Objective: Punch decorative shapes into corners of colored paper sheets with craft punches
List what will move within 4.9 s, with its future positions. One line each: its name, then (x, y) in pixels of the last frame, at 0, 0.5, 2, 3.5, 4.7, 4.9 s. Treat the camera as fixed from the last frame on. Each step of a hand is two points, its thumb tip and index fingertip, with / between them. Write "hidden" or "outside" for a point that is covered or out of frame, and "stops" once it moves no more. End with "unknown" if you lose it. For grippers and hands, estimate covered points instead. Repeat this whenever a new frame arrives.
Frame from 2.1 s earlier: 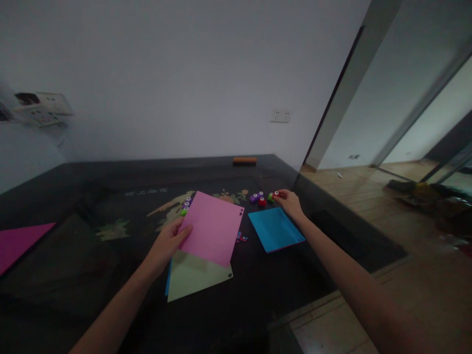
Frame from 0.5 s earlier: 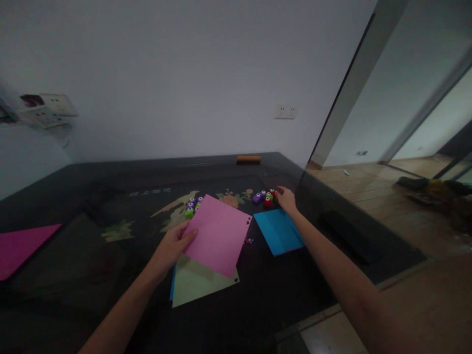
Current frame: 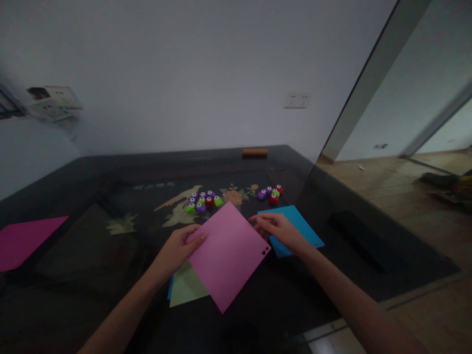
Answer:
light pink paper sheet: (228, 253) (236, 237) (292, 228) (292, 230) (282, 227) (290, 227)
left hand: (209, 234)/(212, 232) (211, 237)/(210, 232) (269, 228)/(268, 222) (276, 233)/(277, 230) (289, 250)/(291, 246) (288, 250)/(293, 245)
right hand: (254, 221)/(248, 222) (257, 220)/(257, 215) (308, 219)/(305, 211) (306, 220)/(303, 216) (273, 205)/(271, 204) (291, 198)/(288, 201)

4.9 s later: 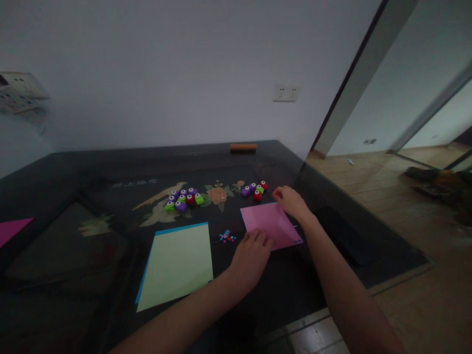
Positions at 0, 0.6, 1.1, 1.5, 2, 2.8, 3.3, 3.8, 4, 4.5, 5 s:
pale green paper sheet: (178, 263) (178, 263) (178, 263) (178, 263) (178, 263) (180, 262) (177, 260) (174, 255) (174, 251) (178, 243) (190, 214)
left hand: (266, 248)/(272, 243) (265, 247)/(272, 241) (268, 249)/(275, 235) (173, 224)/(180, 223) (170, 238)/(172, 234) (172, 248)/(171, 233) (169, 240)/(170, 232) (164, 229)/(165, 226) (163, 227)/(163, 224) (163, 222)/(163, 209) (172, 228)/(172, 232)
right hand: (274, 195)/(272, 197) (276, 199)/(273, 202) (276, 200)/(275, 199) (273, 195)/(273, 194) (263, 193)/(263, 192) (195, 249)/(200, 226) (196, 248)/(201, 226) (198, 235)/(201, 218) (194, 235)/(198, 220) (195, 237)/(199, 240) (204, 218)/(205, 215)

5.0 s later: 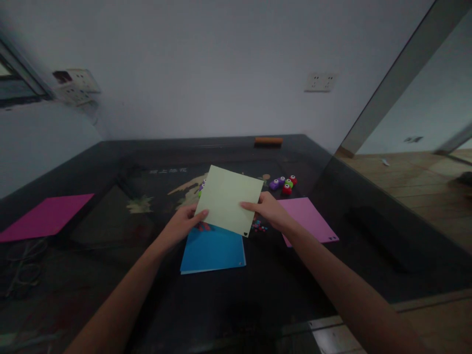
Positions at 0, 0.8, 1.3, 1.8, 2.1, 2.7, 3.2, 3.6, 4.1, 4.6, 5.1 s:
pale green paper sheet: (230, 200) (260, 183) (272, 178) (270, 179) (269, 180) (269, 180) (269, 180) (270, 179) (271, 178) (272, 170) (271, 171)
lime green craft punch: (203, 194) (203, 194) (203, 194) (203, 195) (202, 194) (211, 188) (242, 202) (245, 205) (246, 206) (252, 209) (253, 210)
left hand: (212, 211)/(211, 215) (201, 205)/(203, 207) (203, 192)/(200, 188) (205, 199)/(203, 192) (205, 197)/(202, 192) (219, 191)/(215, 183) (239, 200)/(240, 194) (243, 202)/(246, 205) (248, 205)/(249, 205) (255, 213)/(254, 207) (256, 213)/(255, 208)
right hand: (241, 205)/(240, 203) (266, 200)/(266, 194) (273, 196)/(272, 191) (272, 198)/(271, 194) (271, 199)/(270, 194) stops

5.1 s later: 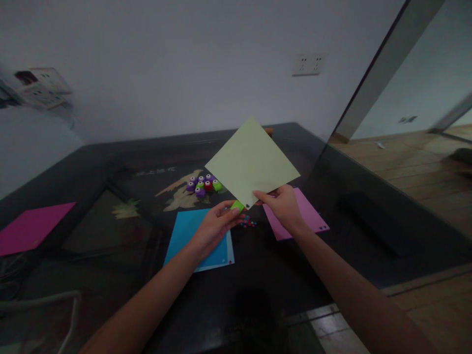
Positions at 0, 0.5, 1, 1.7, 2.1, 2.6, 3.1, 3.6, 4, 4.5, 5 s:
pale green paper sheet: (251, 164) (250, 165) (243, 170) (242, 171) stops
right hand: (252, 192)/(254, 192) (251, 194)/(252, 192) (248, 197)/(249, 195) (246, 201)/(245, 200) stops

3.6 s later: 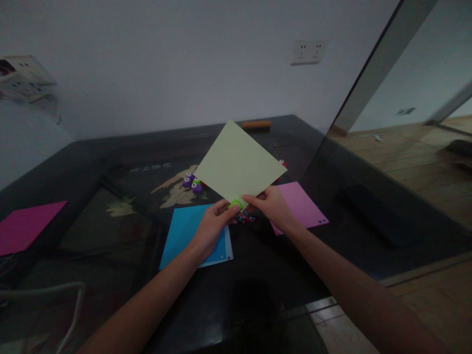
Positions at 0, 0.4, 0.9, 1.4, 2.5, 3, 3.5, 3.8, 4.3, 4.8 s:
pale green paper sheet: (239, 166) (239, 167) (238, 168) (237, 168) (245, 168) (244, 168) (244, 169) (241, 171) (246, 179) (247, 182)

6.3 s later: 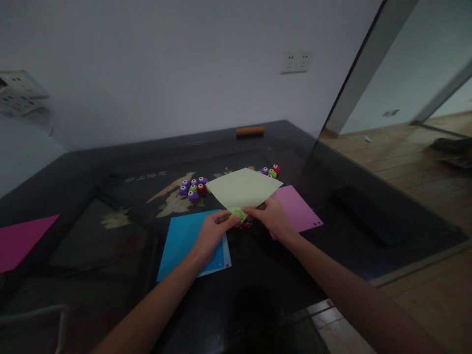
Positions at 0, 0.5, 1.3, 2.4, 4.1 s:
pale green paper sheet: (243, 188) (246, 186) (254, 184) (254, 185) (285, 164)
lime green craft punch: (237, 214) (239, 215) (238, 223) (233, 212) (257, 178)
left hand: (241, 216)/(243, 212) (244, 221)/(241, 211) (241, 232)/(245, 208) (236, 218)/(238, 206) (261, 180)/(258, 172)
right hand: (242, 209)/(243, 205) (245, 207)/(245, 202) (251, 201)/(253, 196) (261, 189)/(259, 185) (300, 164)/(292, 162)

